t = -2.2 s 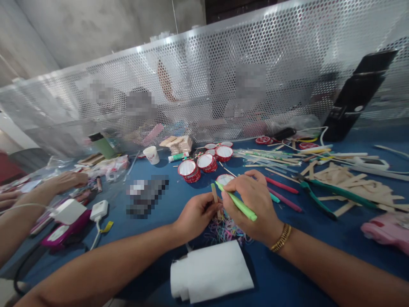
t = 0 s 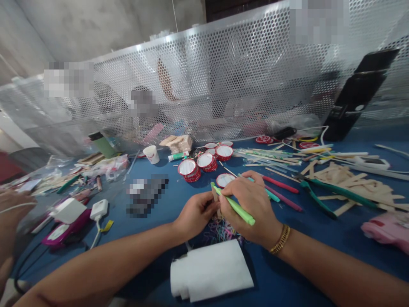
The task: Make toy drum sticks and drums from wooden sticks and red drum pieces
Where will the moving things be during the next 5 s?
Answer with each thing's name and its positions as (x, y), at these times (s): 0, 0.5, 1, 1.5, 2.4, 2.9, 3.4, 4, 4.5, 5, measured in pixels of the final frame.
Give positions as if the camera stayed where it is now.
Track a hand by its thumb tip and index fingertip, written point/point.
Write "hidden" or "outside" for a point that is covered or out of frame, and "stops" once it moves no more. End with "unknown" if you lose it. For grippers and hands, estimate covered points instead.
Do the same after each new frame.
light green marker: (235, 206) (236, 206) (239, 204) (239, 205) (234, 206) (235, 202) (237, 206) (239, 194) (243, 187) (239, 190)
left hand: (222, 203)/(223, 210) (222, 203)/(223, 210) (222, 203)/(223, 209) (222, 204)/(221, 211) (222, 205)/(222, 211) (223, 204)/(223, 210) (222, 203)/(222, 210) (225, 203)/(224, 213) (223, 201)/(221, 212) (217, 192)/(218, 202)
right hand: (224, 196)/(224, 199) (225, 195)/(225, 200) (227, 194)/(227, 198) (226, 194)/(226, 198) (222, 196)/(223, 199) (224, 193)/(225, 196) (226, 193)/(227, 197) (227, 187)/(219, 184) (230, 184)/(230, 183) (228, 186)/(228, 184)

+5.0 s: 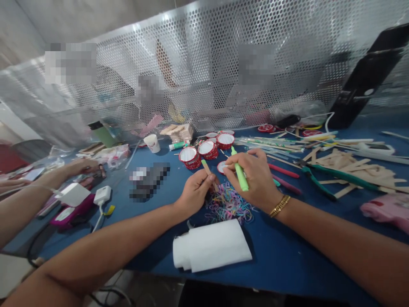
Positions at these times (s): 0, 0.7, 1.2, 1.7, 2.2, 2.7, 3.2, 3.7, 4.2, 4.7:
flat wooden craft stick with green tip: (210, 174) (214, 179) (214, 180) (216, 184) (217, 172) (214, 177) (212, 174) (214, 175) stops
light green marker: (239, 171) (238, 177) (237, 178) (234, 175) (246, 167) (251, 167) (233, 189) (231, 186) stops
left hand: (216, 174)/(217, 185) (220, 180)/(221, 187) (219, 183)/(220, 190) (221, 193)/(219, 193) (224, 172)/(227, 180) (219, 175)/(223, 186) (220, 177)/(217, 188) (221, 180)/(221, 186) stops
right hand: (228, 168)/(228, 165) (220, 179)/(224, 172) (218, 182)/(222, 172) (219, 182)/(221, 171) (231, 164)/(234, 155) (236, 164)/(232, 154) (223, 178)/(223, 178) stops

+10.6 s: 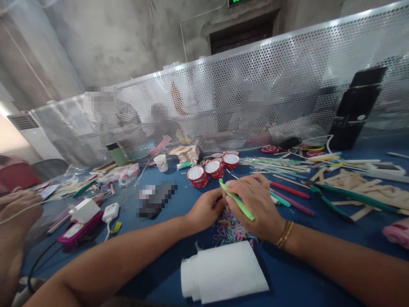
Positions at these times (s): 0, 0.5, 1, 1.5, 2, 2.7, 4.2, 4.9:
light green marker: (238, 202) (240, 200) (241, 201) (245, 188) (251, 172) (270, 190) (265, 205) (265, 205)
right hand: (230, 197)/(228, 196) (233, 194)/(231, 194) (233, 194)/(231, 194) (237, 185)/(234, 182) (251, 177)/(246, 170) (284, 191)/(287, 195) (269, 188)/(276, 192) (254, 192)/(249, 190)

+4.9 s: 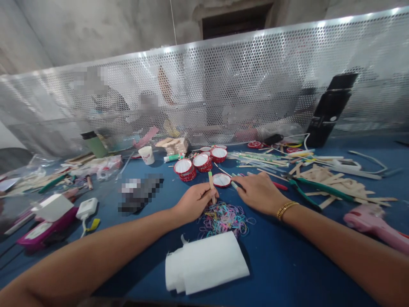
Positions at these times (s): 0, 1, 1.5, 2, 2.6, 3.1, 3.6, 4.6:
pinkish red marker: (279, 186) (279, 186) (279, 186) (279, 186) (277, 177) (263, 157) (251, 192) (237, 197)
right hand: (239, 186)/(235, 184) (270, 174)/(272, 179) (267, 177)/(269, 182) (268, 178)/(269, 181) (272, 176)/(275, 179) (245, 172)/(235, 169) (232, 196)/(229, 192) (224, 195)/(223, 194)

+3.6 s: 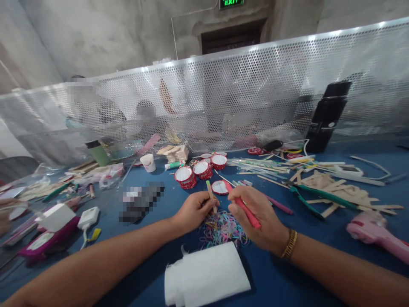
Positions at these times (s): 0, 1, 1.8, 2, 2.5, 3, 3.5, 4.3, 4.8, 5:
pinkish red marker: (243, 207) (231, 211) (231, 208) (234, 207) (230, 210) stops

